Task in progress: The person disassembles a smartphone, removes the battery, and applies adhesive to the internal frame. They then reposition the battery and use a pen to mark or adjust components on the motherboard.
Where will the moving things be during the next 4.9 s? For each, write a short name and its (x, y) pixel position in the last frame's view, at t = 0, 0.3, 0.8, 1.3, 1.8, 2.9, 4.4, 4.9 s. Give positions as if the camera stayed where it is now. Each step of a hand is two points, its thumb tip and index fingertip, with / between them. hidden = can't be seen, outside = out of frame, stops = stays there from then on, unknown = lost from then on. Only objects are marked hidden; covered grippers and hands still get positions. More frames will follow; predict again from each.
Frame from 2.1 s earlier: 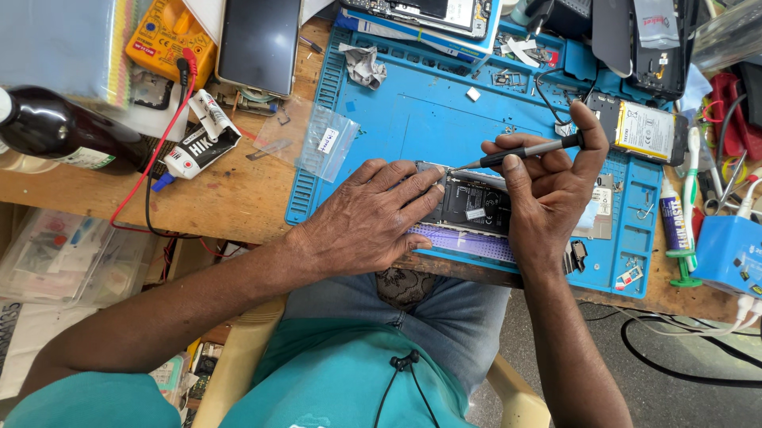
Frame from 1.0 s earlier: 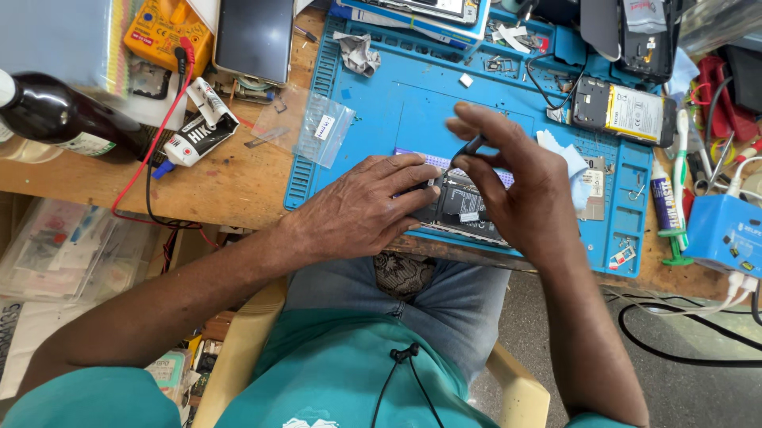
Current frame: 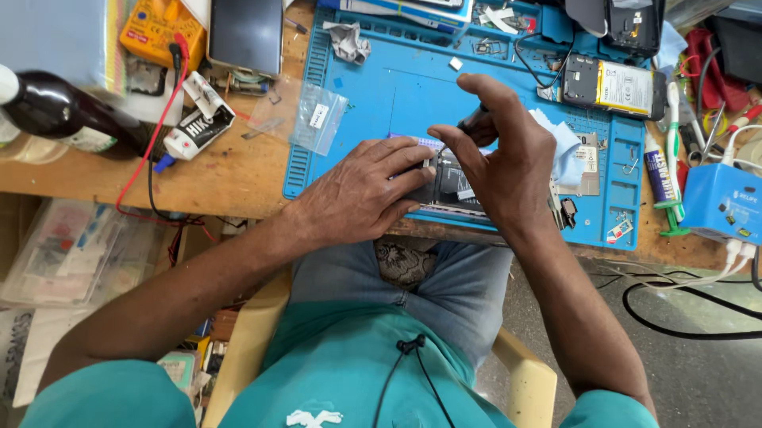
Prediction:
black precision screwdriver: (467, 126) (460, 120) (493, 101) (469, 114) stops
opened smartphone with black battery: (452, 184) (455, 182) (458, 185) (462, 172) (462, 169) (462, 180) (424, 171) (462, 175)
light blue cleaning cloth: (562, 145) (562, 145) (562, 145) (562, 145) (562, 145) (562, 142) (446, 170) (486, 169)
left hand: (411, 211)/(427, 175) (412, 208)/(429, 173) (413, 207)/(430, 171) (423, 192)/(431, 156) (431, 177)/(444, 152) (421, 177)/(420, 154) (428, 185)/(422, 163) (430, 183)/(424, 160)
right hand: (444, 127)/(472, 71) (443, 138)/(459, 70) (471, 111)/(539, 39) (476, 187)/(475, 157) (483, 185)/(482, 162) (568, 155)/(575, 143) (447, 167)/(448, 159) (500, 157)/(479, 151)

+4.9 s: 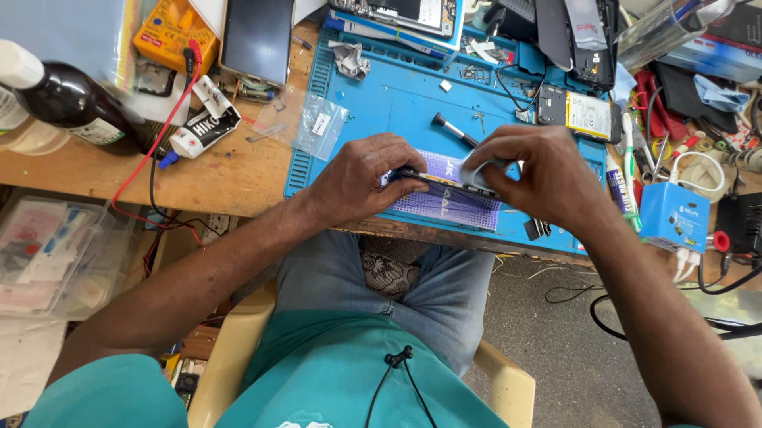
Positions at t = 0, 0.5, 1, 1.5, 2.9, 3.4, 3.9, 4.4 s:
light blue cleaning cloth: (479, 174) (490, 165) (484, 164) (484, 162) hidden hidden hidden (495, 152)
left hand: (424, 190)/(418, 169) (424, 192)/(418, 174) (423, 192)/(419, 172) (425, 192)/(418, 173) (424, 188)/(419, 171) (425, 189)/(418, 171) (425, 188)/(419, 169) (413, 174)/(420, 154)
right hand: (485, 170)/(467, 164) (467, 185)/(459, 178) (462, 186)/(457, 182) (456, 188)/(457, 181) (456, 186)/(456, 178) (456, 184)/(455, 177) (454, 186)/(453, 179) (504, 158)/(497, 124)

